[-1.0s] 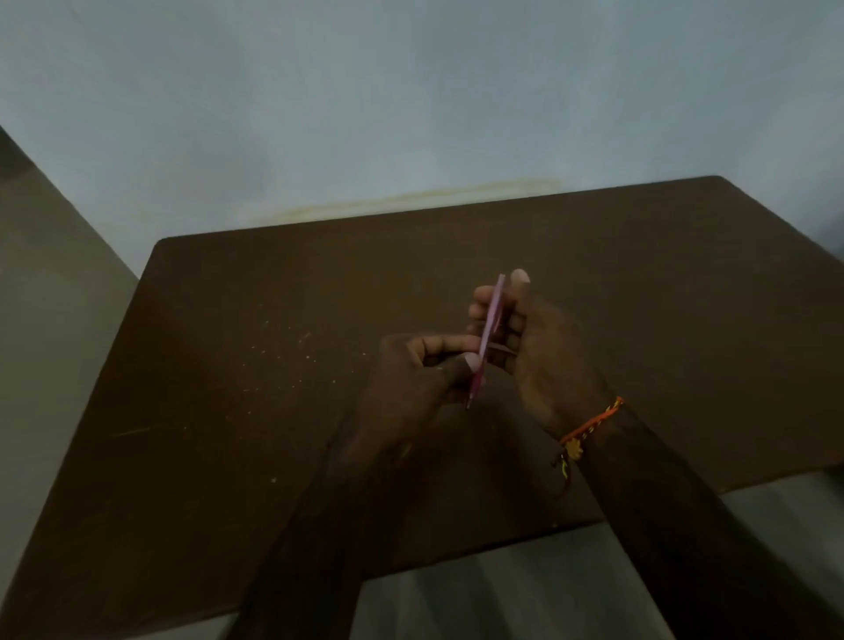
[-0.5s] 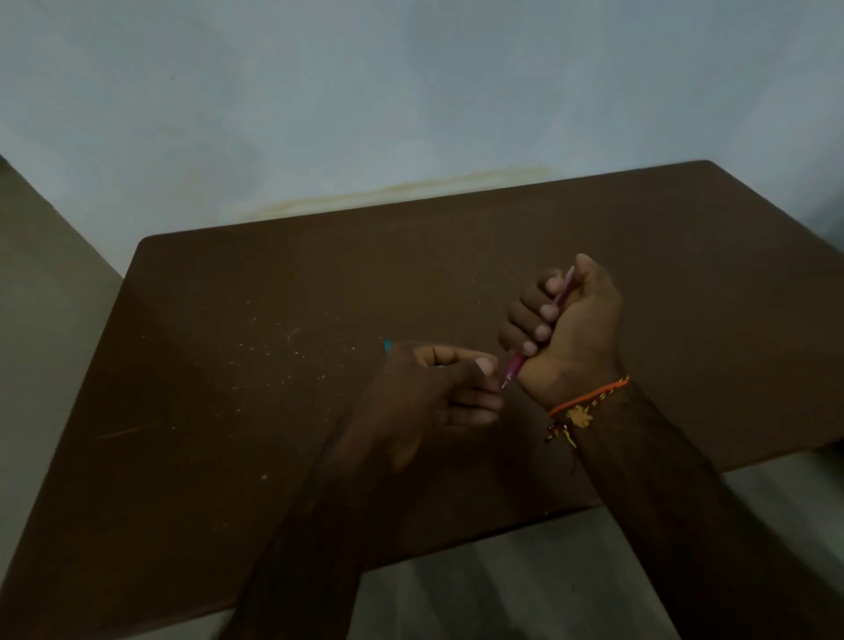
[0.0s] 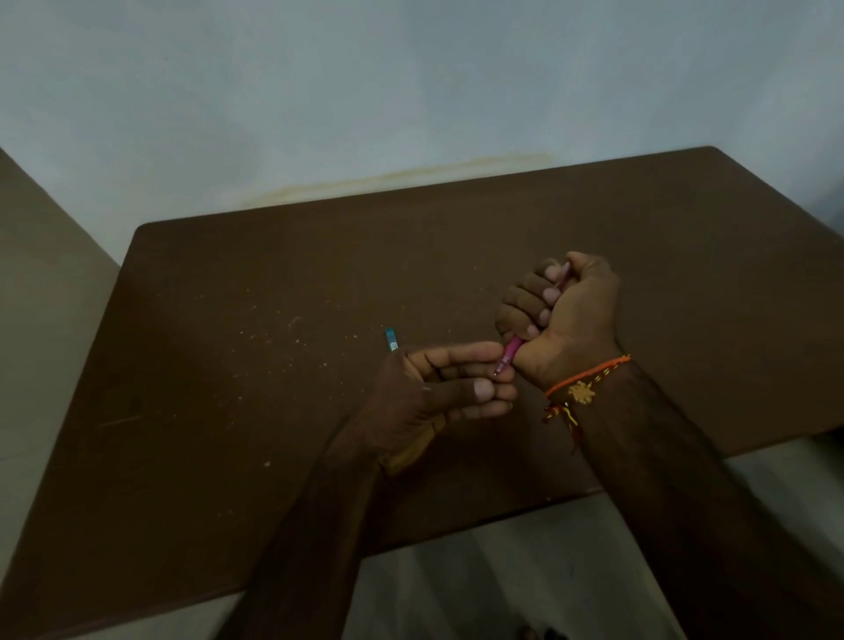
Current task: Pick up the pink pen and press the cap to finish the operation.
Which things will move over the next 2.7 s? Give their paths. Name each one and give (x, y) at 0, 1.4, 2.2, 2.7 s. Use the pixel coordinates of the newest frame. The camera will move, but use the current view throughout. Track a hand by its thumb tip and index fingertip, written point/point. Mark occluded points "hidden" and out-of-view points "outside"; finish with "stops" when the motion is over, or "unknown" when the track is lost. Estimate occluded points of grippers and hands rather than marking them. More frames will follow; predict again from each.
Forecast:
pink pen: (534, 321) (528, 320) (523, 318) (441, 271)
left hand: (489, 390)/(503, 352) (484, 391)/(497, 354) (490, 365)/(495, 355) (443, 321)/(449, 319)
right hand: (562, 252)/(551, 273) (553, 255)/(545, 277) (550, 243)/(532, 276) (437, 280)/(447, 273)

